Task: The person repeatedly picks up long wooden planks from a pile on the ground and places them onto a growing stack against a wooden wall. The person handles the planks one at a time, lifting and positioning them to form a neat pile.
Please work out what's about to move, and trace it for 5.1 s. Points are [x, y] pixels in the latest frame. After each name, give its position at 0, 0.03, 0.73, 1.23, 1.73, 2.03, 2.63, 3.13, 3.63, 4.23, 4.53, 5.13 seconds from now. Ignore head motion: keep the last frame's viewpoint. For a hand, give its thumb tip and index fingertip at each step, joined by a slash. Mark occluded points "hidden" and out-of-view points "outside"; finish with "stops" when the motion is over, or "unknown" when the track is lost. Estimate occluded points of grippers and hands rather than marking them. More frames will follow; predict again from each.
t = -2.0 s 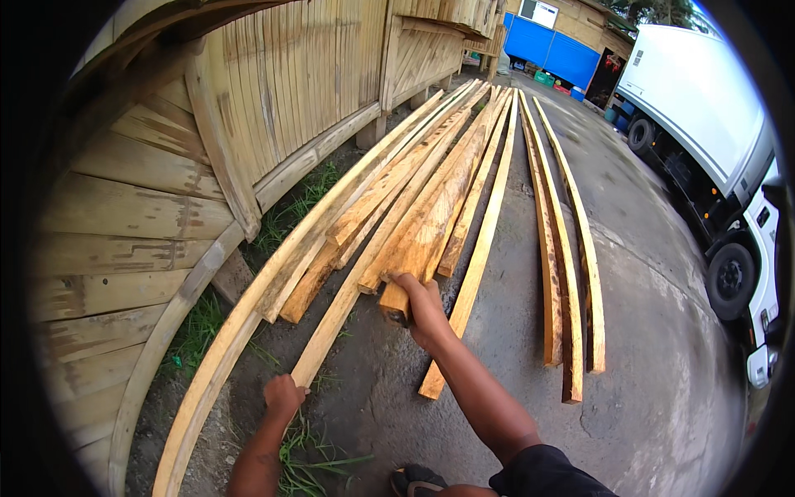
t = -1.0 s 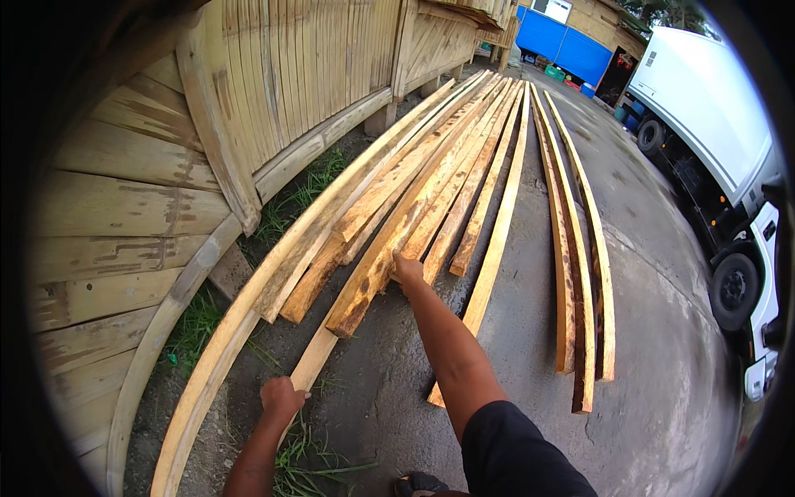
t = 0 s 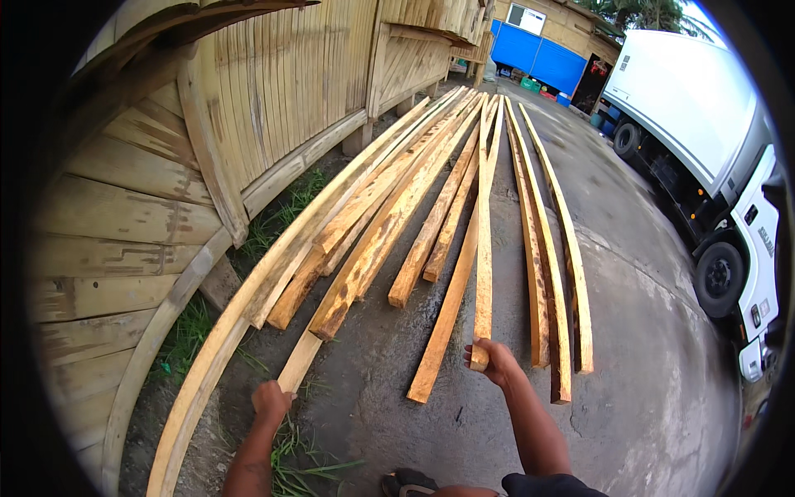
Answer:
blotchy orange wooden plank: [483, 230] [482, 230] [495, 224] [488, 249] [476, 231] [413, 227] stops
pale smooth wooden plank: [460, 201] [460, 201] [460, 201] [460, 201] [460, 201] [460, 201] [463, 192] [468, 175] [505, 236] [468, 257] [457, 285] [266, 403]
left hand: [293, 397]/[277, 395] [293, 398]/[277, 396] [294, 392]/[277, 388] [291, 392]/[274, 389] [292, 393]/[274, 390] [292, 394]/[274, 391] [290, 399]/[272, 396] [292, 401]/[273, 397] [292, 397]/[275, 395] [450, 357]/[409, 348] [436, 370]/[418, 368] [246, 493]/[225, 472]
right hand: [477, 336]/[473, 342] [473, 338]/[471, 344] [479, 341]/[486, 336] [479, 356]/[458, 352] [442, 334]/[438, 333] [393, 320]/[415, 313] [430, 274]/[443, 279] [432, 256]/[439, 269] [500, 370]/[485, 365] [421, 417]/[407, 406] [395, 423]/[383, 420] [382, 344]/[361, 306]

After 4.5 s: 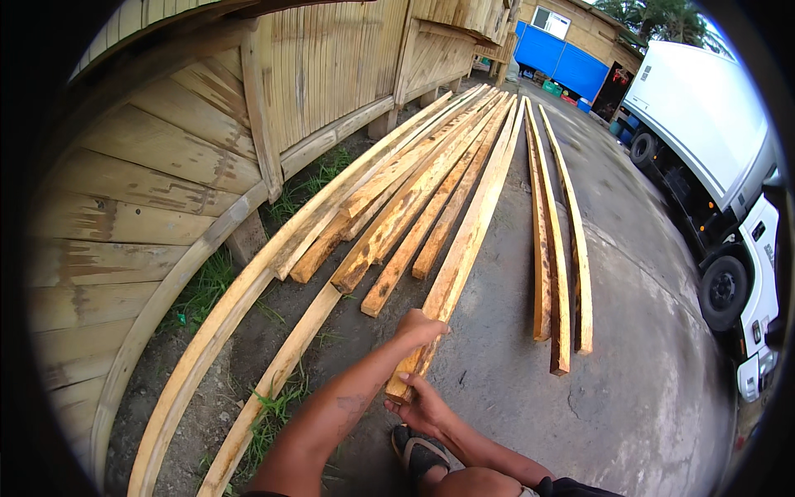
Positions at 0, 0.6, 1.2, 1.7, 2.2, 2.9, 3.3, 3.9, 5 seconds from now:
pale smooth wooden plank: [471, 234] [320, 299] [222, 442] [287, 398] [354, 319] [357, 355] [347, 380] [298, 318] [329, 205]
left hand: [445, 329]/[428, 329] [248, 436]/[229, 416] outside [269, 430]/[248, 409] [328, 376]/[312, 363] [279, 484]/[261, 464] outside/[258, 492] [236, 487]/[223, 472] [211, 383]/[175, 362]
right hand: [404, 372]/[393, 372] [397, 302]/[382, 264] [319, 343]/[299, 336] [282, 340]/[285, 327] [401, 282]/[404, 286] [390, 289]/[387, 293] [370, 316]/[373, 318] [313, 242]/[319, 249] [326, 338]/[328, 318]

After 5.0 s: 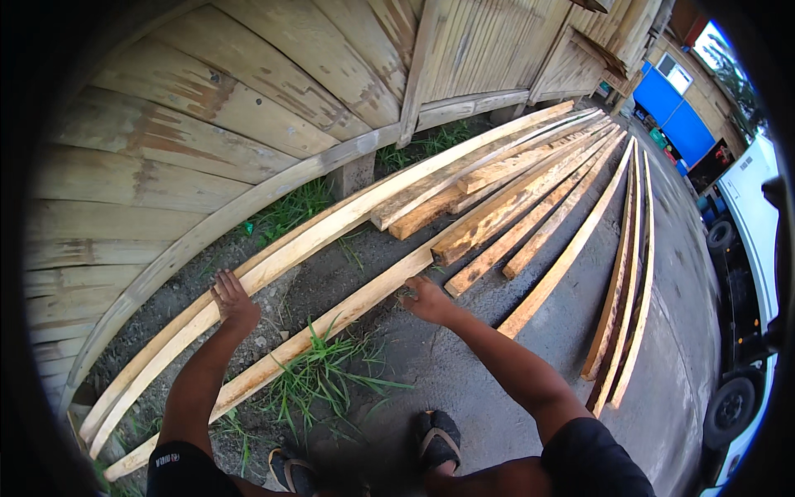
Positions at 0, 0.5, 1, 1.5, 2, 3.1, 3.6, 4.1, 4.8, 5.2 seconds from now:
bark-sided wooden plank: [634, 273] [634, 273] [634, 273] [643, 298] [625, 281] [655, 326] [642, 328] [656, 324] [729, 336] hidden
left hand: [258, 304]/[227, 270] [459, 308]/[459, 286] [460, 348]/[462, 337] [466, 365]/[465, 357] [499, 366]/[494, 364] [580, 394]/[570, 398] [574, 400]/[568, 404] [573, 404]/[561, 406] outside unknown
right hand: [402, 301]/[409, 282] [478, 347]/[483, 339] [549, 392]/[552, 383] [582, 388]/[589, 392] [532, 367]/[555, 364] [604, 407]/[596, 410] [588, 403]/[579, 407] [562, 433]/[562, 437] outside [650, 406]/[606, 422]

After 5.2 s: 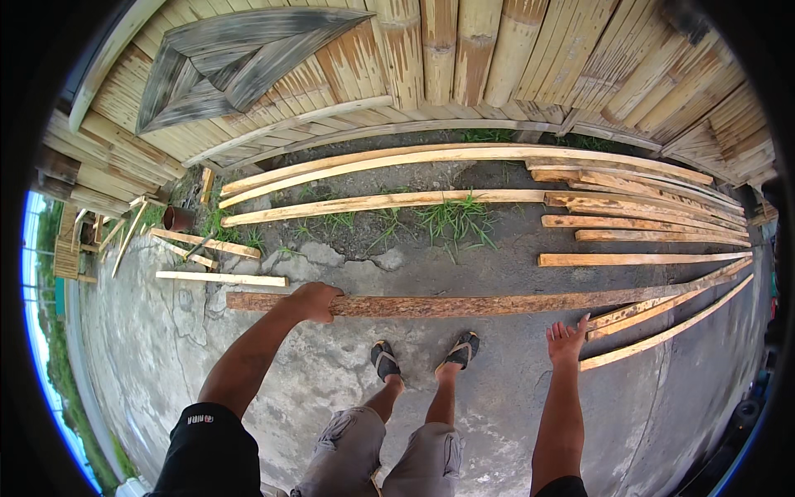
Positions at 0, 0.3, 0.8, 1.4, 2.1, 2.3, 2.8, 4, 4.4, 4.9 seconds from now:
bark-sided wooden plank: [460, 304] [479, 316] [520, 321] [474, 328] [411, 295] [408, 286] [404, 248] [425, 205] [412, 206] [391, 214]
left hand: [328, 319]/[339, 301] [284, 335]/[291, 304] [507, 339]/[505, 319] [347, 342]/[350, 327] [268, 305]/[271, 292] [267, 308]/[269, 297] [277, 304]/[278, 294] [328, 241]/[327, 231] stops
right hand: [585, 314]/[565, 325] [521, 304]/[519, 304] [417, 335]/[415, 335] [546, 315]/[539, 318] [449, 288]/[447, 292] [441, 274]/[440, 278] [442, 232]/[448, 244] [456, 193]/[461, 196] [460, 191]/[476, 199] [474, 180]/[478, 187]

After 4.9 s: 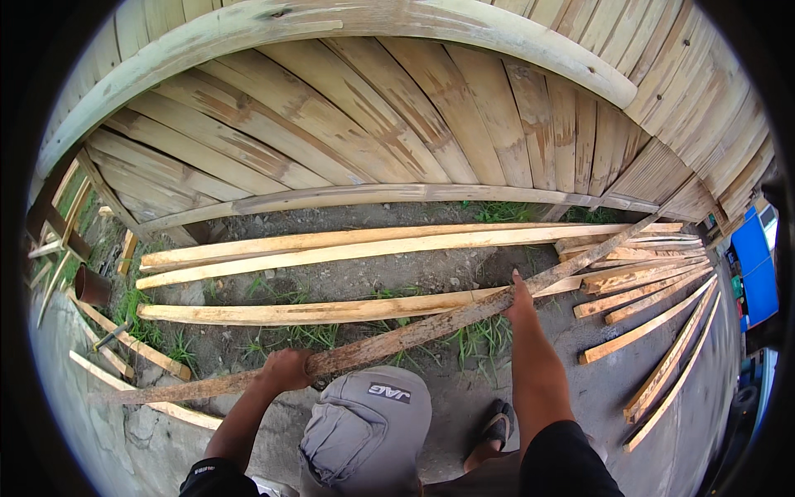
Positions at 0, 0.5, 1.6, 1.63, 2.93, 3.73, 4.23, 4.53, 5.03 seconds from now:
bark-sided wooden plank: [416, 333] [433, 307] [328, 246] [327, 243] [398, 259] [621, 263] stops
left hand: [312, 376]/[307, 360] [218, 366]/[218, 355] [304, 257]/[305, 239] [302, 257]/[302, 240] [402, 267]/[399, 248] [515, 357]/[516, 345] [474, 335]/[472, 327] [491, 341]/[489, 330] [566, 374]/[565, 372]
right hand: [513, 273]/[509, 282] [416, 296]/[421, 308] [447, 286]/[447, 280] [444, 285]/[445, 279] [454, 287]/[456, 286] [554, 360]/[553, 353] [504, 315]/[502, 312] [476, 321]/[474, 313] [583, 364]/[582, 365]

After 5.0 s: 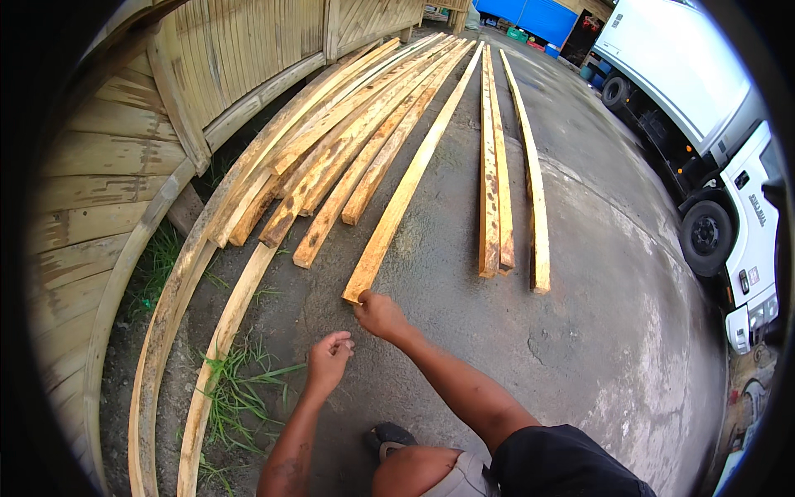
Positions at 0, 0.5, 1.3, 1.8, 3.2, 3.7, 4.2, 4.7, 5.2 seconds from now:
dark-speckled wooden plank: [488, 168] [496, 157] [488, 179] [476, 223] stops
golden yellow wooden plank: [502, 164] [502, 164] [502, 164] [502, 164] [511, 223] [467, 213] [452, 214] [455, 219] [447, 227]
left hand: [348, 346]/[350, 338] [376, 383]/[377, 376] [381, 386]/[383, 379] [382, 382]/[385, 374] [392, 373]/[393, 365] [385, 321]/[379, 311] [420, 333]/[413, 334] [411, 342]/[383, 323] [414, 342]/[391, 324]
right hand: [360, 307]/[365, 303] [479, 256]/[493, 238] [452, 293]/[474, 279] [467, 298]/[487, 284] [458, 352]/[450, 341] [383, 363]/[391, 354] [380, 366]/[385, 352] [385, 370]/[374, 356] [378, 366]/[374, 353]

